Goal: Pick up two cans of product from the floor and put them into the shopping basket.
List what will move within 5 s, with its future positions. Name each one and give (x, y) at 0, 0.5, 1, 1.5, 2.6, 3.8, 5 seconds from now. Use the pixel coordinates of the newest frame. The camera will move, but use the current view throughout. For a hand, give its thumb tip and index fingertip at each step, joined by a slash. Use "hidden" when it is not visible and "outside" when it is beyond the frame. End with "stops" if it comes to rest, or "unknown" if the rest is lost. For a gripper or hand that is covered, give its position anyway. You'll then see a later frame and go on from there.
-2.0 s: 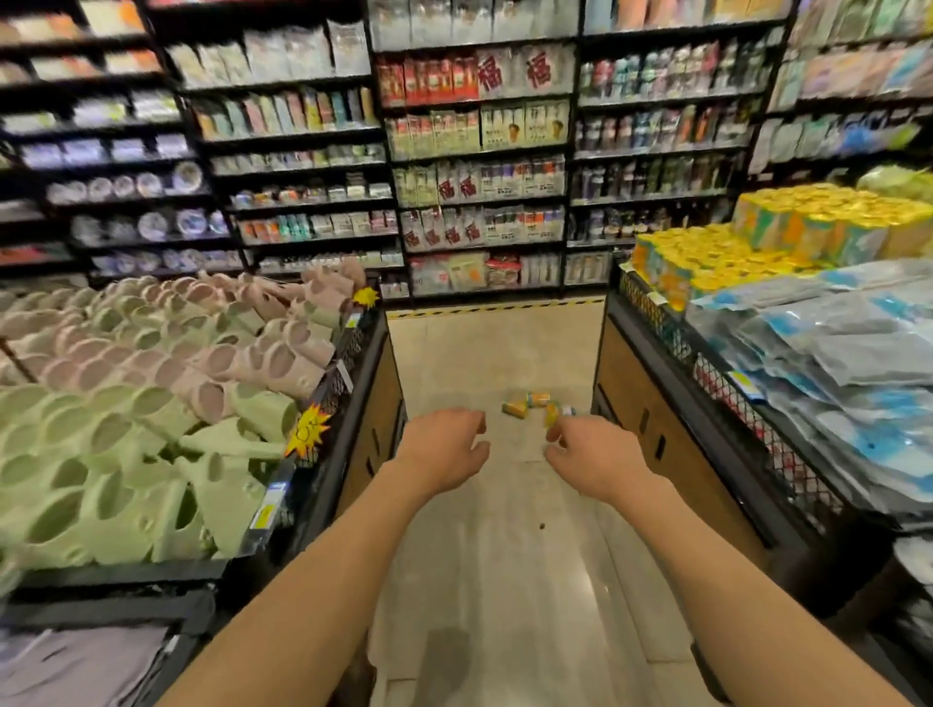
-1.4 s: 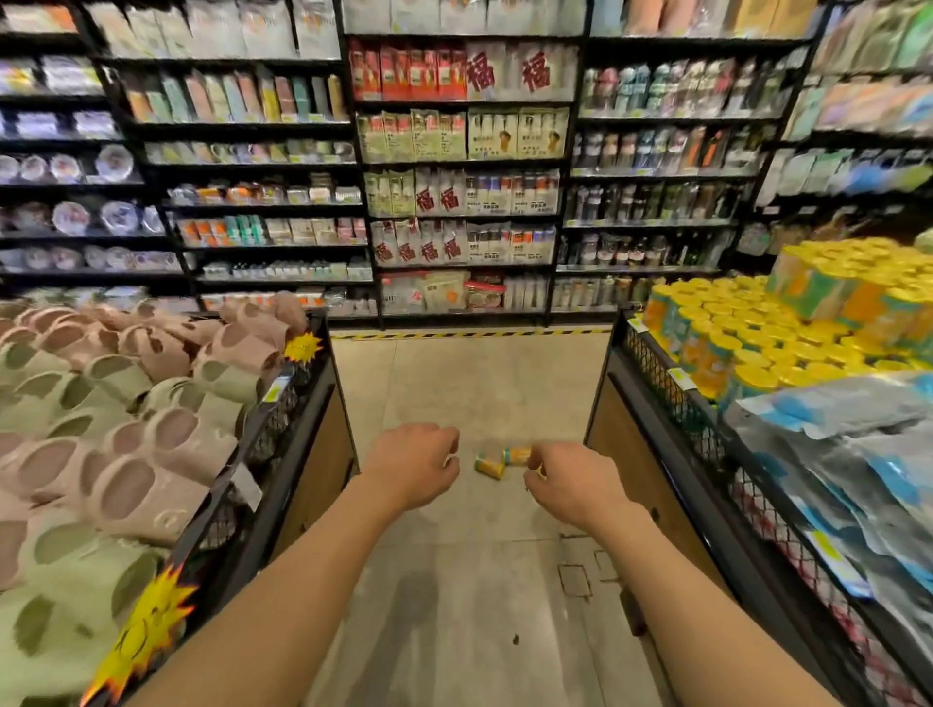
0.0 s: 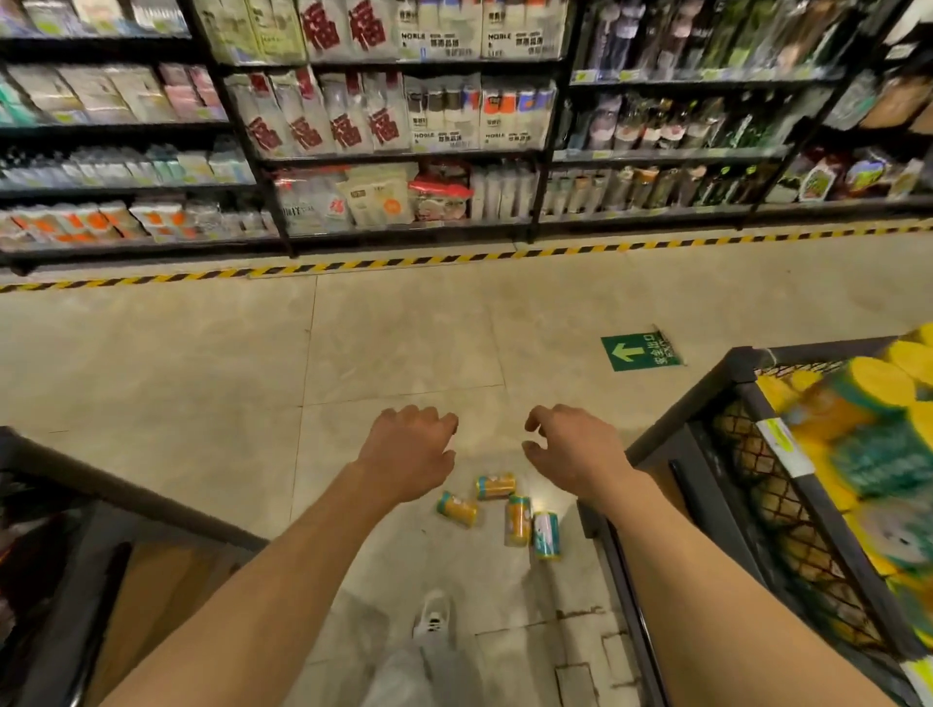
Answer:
orange roll of garbage bags: (458, 509) (458, 509) (458, 509) (465, 512) (459, 364) hidden hidden
orange roll of garbage bags: (496, 485) (496, 485) (496, 485) (489, 487) (548, 367) hidden hidden
left hand: (453, 442)/(448, 420) (462, 443)/(462, 426) (466, 498)/(469, 474) (465, 525)/(471, 500) (489, 375)/(468, 340) unknown
right hand: (522, 437)/(526, 421) (500, 432)/(506, 417) (489, 484)/(489, 463) (488, 500)/(481, 472) (525, 380)/(538, 339) unknown

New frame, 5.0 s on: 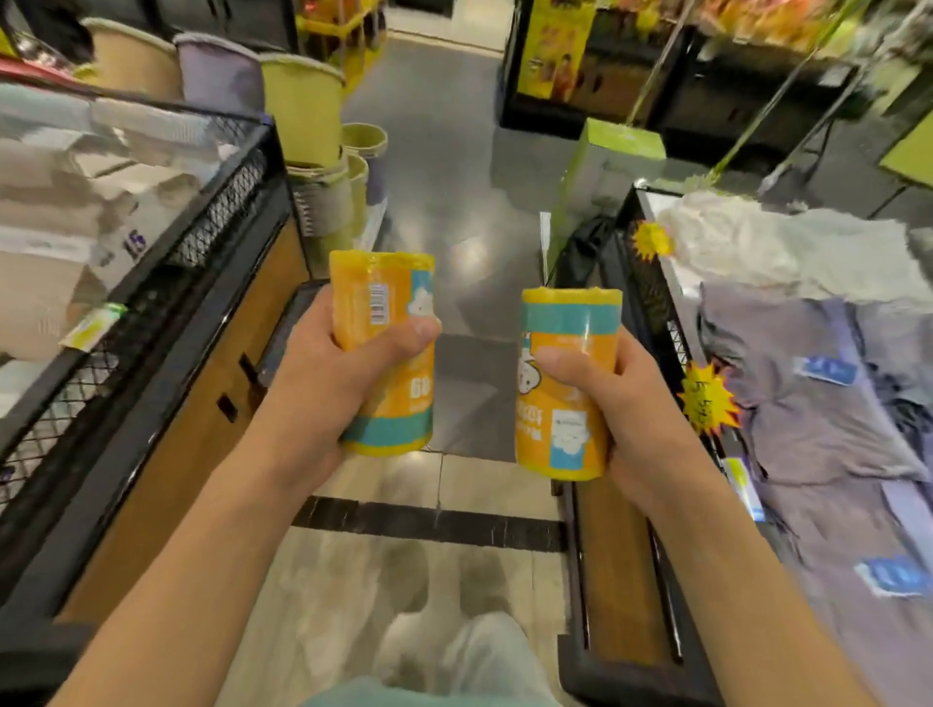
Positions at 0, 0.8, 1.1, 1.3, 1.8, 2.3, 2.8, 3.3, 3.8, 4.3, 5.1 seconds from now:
orange roll of garbage bags: (385, 353) (385, 168) (331, 156) (316, 170) (311, 263) (308, 350) (310, 387) stops
orange roll of garbage bags: (567, 383) (472, 159) (397, 134) (365, 148) (331, 249) (324, 330) (318, 361) (317, 382) (316, 381) (316, 373) (316, 373)
left hand: (435, 325)/(404, 291) (405, 147)/(377, 152) (343, 134)/(315, 148) (322, 149)/(297, 166) (306, 247)/(297, 264) (306, 336)/(301, 347) (306, 372)/(304, 386) (300, 375)/(300, 402) (302, 380)/(303, 405) (304, 362)/(294, 371) (386, 326)/(383, 351)
right hand: (541, 358)/(547, 329) (454, 149)/(451, 151) (384, 127)/(378, 127) (347, 147)/(344, 147) (318, 252)/(313, 252) (313, 335)/(312, 333) (307, 369)/(310, 363) (308, 382)/(307, 375) (317, 382)/(312, 374) (308, 350)/(304, 354) (357, 307)/(345, 320)

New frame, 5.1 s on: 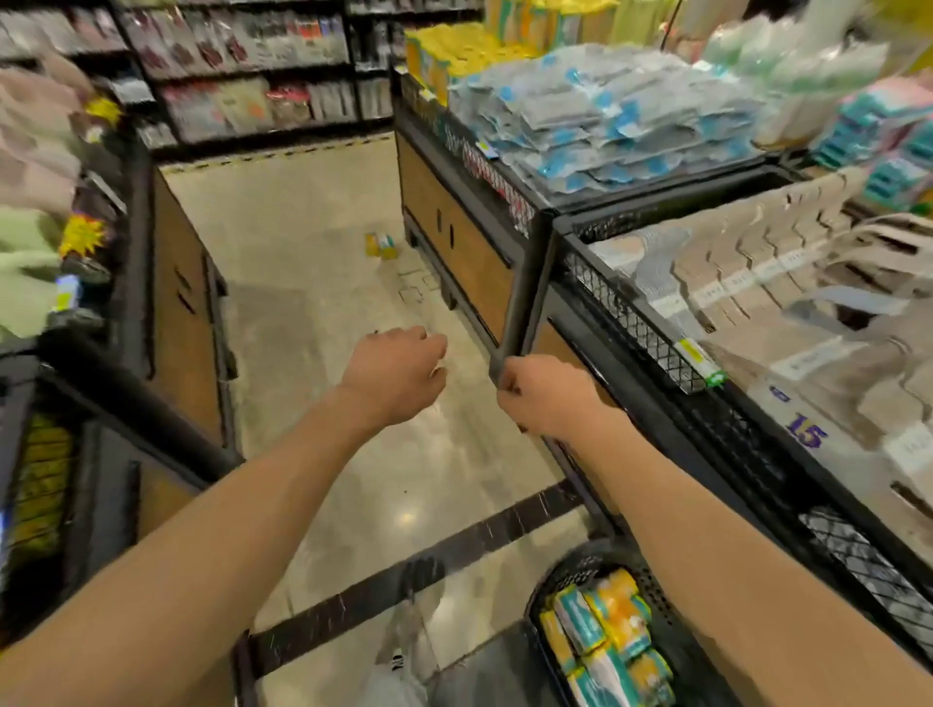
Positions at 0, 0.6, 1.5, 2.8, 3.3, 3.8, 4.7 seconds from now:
left hand: (446, 363)/(435, 352) (272, 208)/(265, 201) (303, 82)/(298, 85) (318, 32)/(315, 37) (332, 97)/(330, 101) (363, 211)/(356, 215) (367, 235)/(363, 240)
right hand: (498, 389)/(503, 385) (338, 209)/(346, 211) (344, 92)/(349, 97) (346, 40)/(349, 44) (353, 105)/(360, 110) (377, 212)/(387, 215) (374, 235)/(382, 242)

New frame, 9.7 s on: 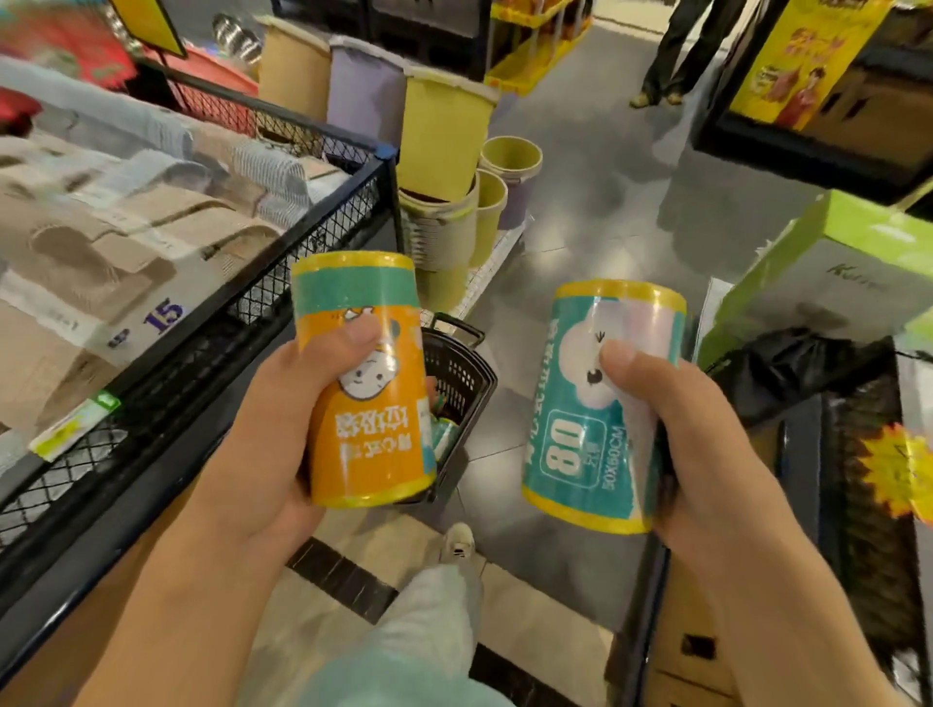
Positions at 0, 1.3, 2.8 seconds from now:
orange roll of garbage bags: (364, 379) (366, 252) (383, 408)
teal roll of garbage bags: (604, 407) (414, 220) (407, 395)
left hand: (363, 318)/(390, 321) (360, 232)/(353, 247) (388, 396)/(374, 412)
right hand: (604, 375)/(570, 342) (399, 211)/(392, 225) (392, 396)/(403, 383)

